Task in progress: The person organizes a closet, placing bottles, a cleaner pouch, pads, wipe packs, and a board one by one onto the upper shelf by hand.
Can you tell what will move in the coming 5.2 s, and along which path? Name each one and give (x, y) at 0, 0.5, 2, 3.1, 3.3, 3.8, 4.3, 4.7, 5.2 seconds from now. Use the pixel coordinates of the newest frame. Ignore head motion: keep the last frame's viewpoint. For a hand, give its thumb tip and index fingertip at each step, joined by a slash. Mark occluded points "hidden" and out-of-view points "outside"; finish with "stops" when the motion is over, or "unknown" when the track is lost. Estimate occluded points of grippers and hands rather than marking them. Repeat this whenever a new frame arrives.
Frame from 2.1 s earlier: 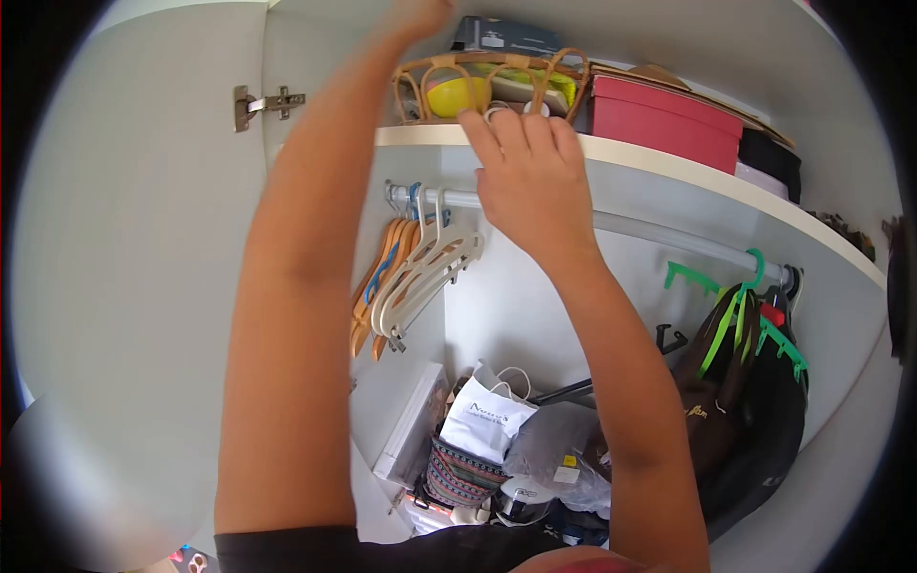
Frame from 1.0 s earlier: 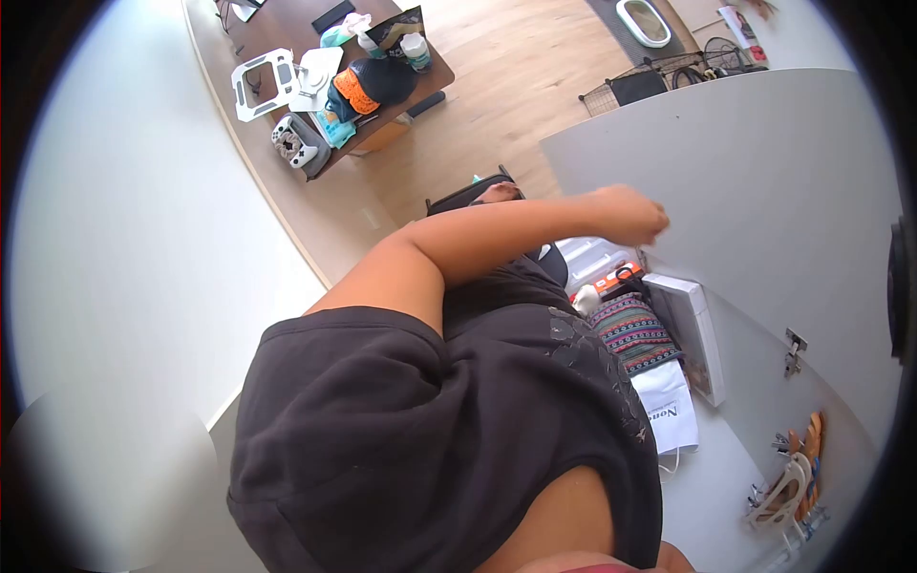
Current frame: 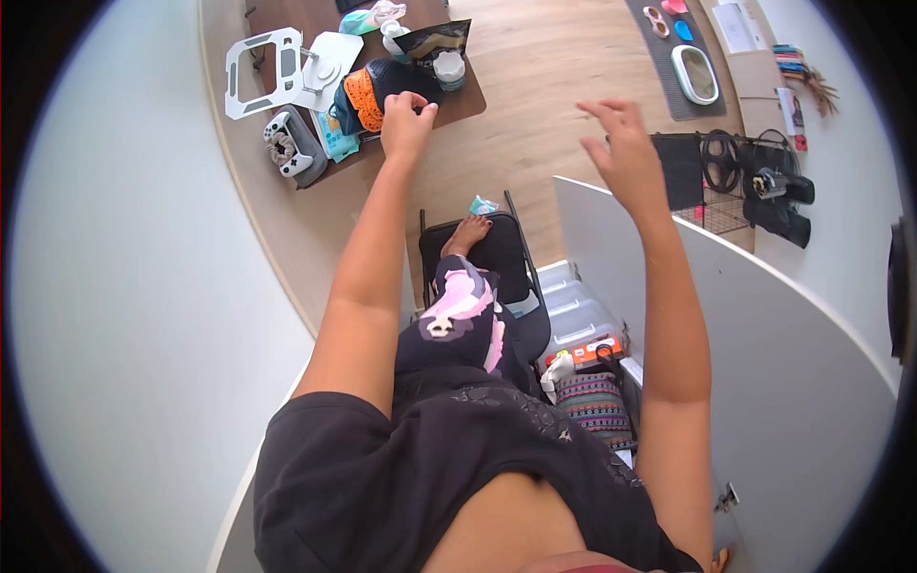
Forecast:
white pet cleaner pump bottle: (393, 32) (394, 36) (418, 128) hidden hidden hidden hidden hidden hidden
teal helmet disinfectant spray can: (450, 70) (450, 70) (611, 328) hidden hidden hidden hidden hidden hidden
left hand: (434, 108)/(421, 105) (390, 39)/(380, 16) (448, 170)/(399, 113) unknown
right hand: (589, 141)/(583, 103) (461, 89)/(472, 53) (592, 340)/(631, 313) unknown

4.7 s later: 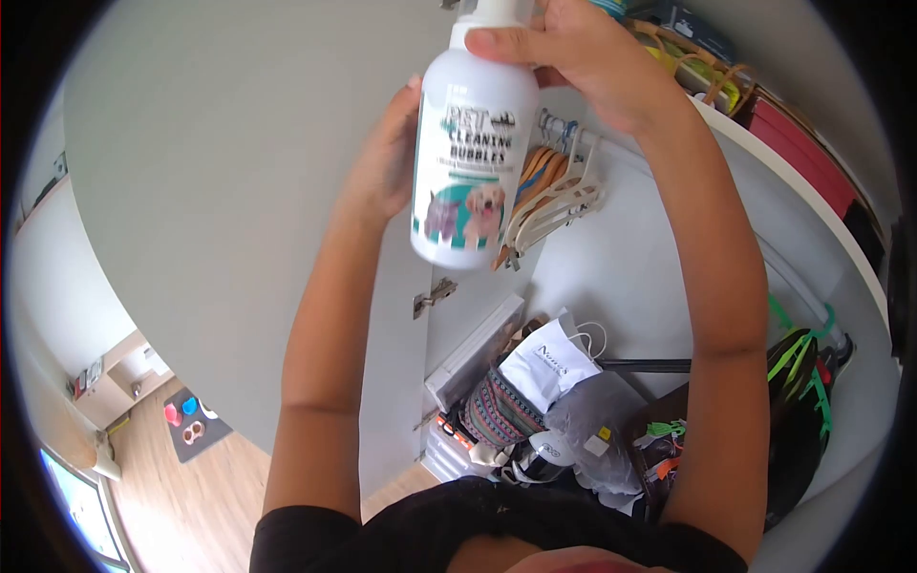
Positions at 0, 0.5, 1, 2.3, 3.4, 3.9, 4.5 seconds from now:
white pet cleaner pump bottle: (473, 136) outside outside (561, 0) hidden hidden hidden
teal helmet disinfectant spray can: (612, 9) (611, 12) (597, 5) (601, 7) outside hidden hidden
left hand: (413, 71)/(463, 89) (553, 19)/outside outside (554, 36)/(556, 32) (304, 303)/(318, 295) outside outside
right hand: (474, 30)/outside outside (575, 23)/(630, 13) (581, 30)/(632, 20) (519, 32)/(534, 18) (271, 402)/(267, 396) (316, 530)/(305, 529)

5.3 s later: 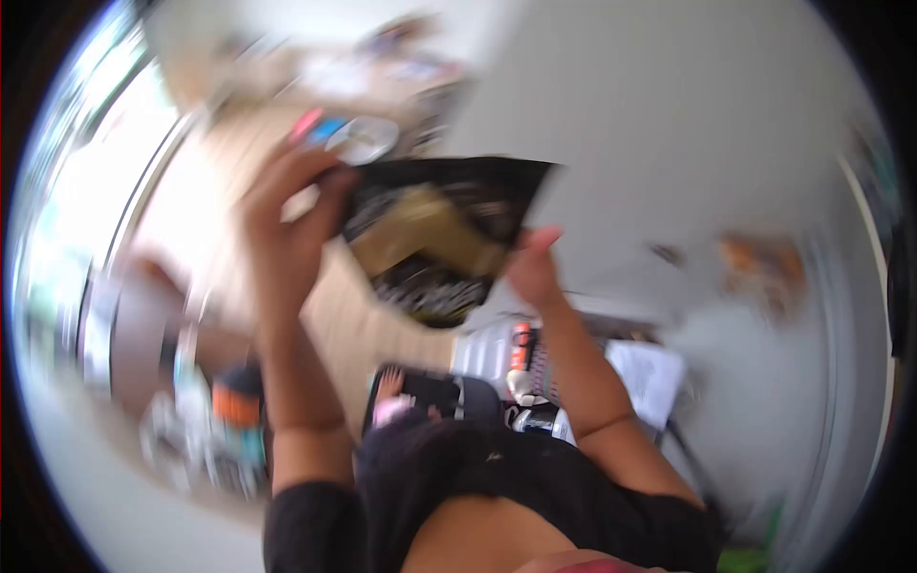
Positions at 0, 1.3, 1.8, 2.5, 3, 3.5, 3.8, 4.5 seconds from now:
left hand: (337, 179)/(337, 168) (665, 92)/(661, 98) unknown

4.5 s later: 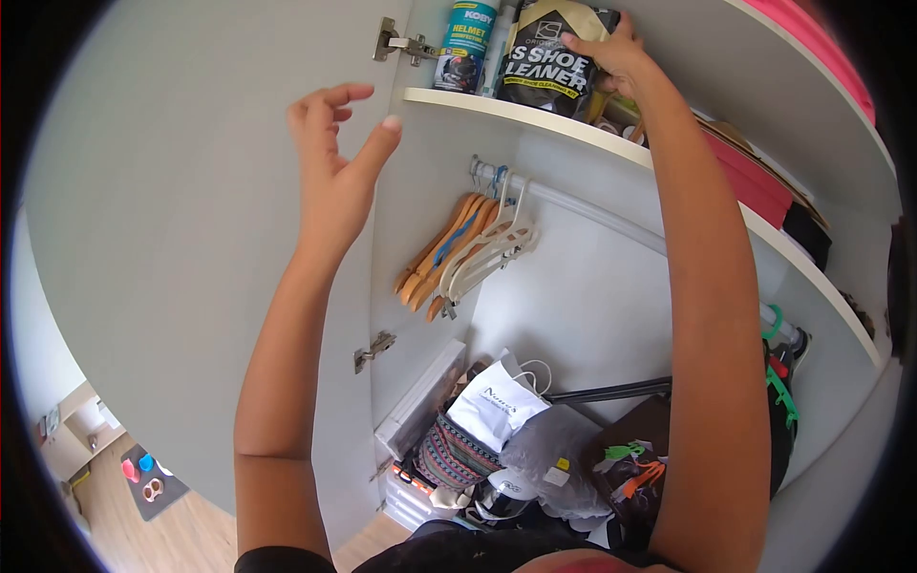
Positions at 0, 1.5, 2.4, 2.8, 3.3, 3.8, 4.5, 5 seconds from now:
left hand: (397, 124)/(370, 93) outside outside unknown
right hand: (570, 38)/(612, 20) outside outside outside outside outside outside outside

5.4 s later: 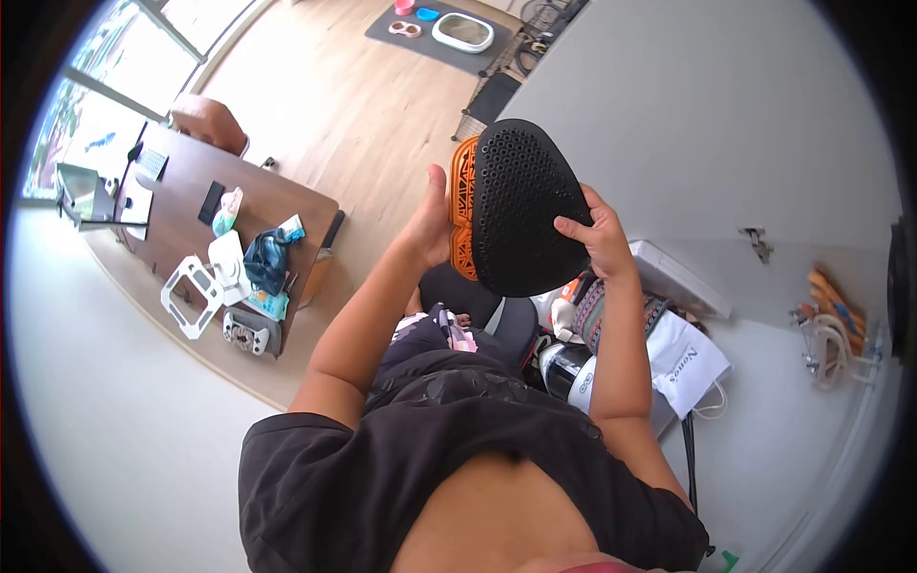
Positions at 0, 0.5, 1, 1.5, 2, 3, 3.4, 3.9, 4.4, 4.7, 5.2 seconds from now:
stack of black and orange pads: (521, 208) (647, 252) (654, 294) (765, 410) hidden hidden hidden hidden hidden hidden hidden
left hand: (441, 170)/(492, 180) (574, 220)/(604, 239) (648, 236)/(667, 275) (796, 388)/(774, 393) unknown
right hand: (554, 220)/(556, 183) (692, 299)/(702, 258) (691, 310)/(712, 291) (768, 472)/(778, 446) unknown

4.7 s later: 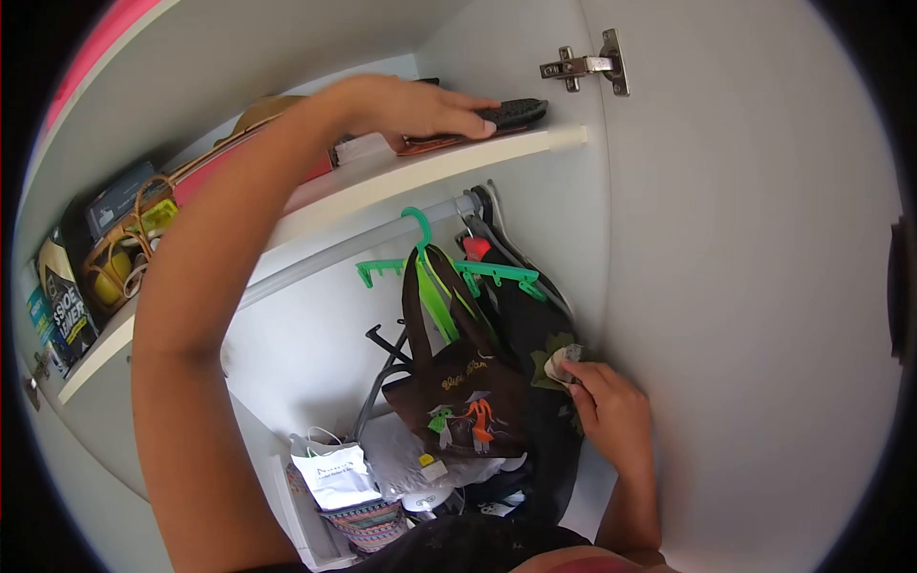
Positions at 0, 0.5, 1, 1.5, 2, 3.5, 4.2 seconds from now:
stack of black and orange pads: (484, 122) (472, 129) (399, 179) hidden hidden hidden hidden
small wrapped dried leaf bouquet: (560, 365) (559, 375) (509, 413) (320, 571) outside hidden hidden
left hand: (495, 136)/(484, 108) (515, 131)/(485, 121) (355, 150)/(324, 101) outside outside outside outside
right hand: (579, 387)/(575, 367) (578, 399)/(573, 379) (527, 429)/(522, 408) (328, 567)/(314, 561) outside outside outside

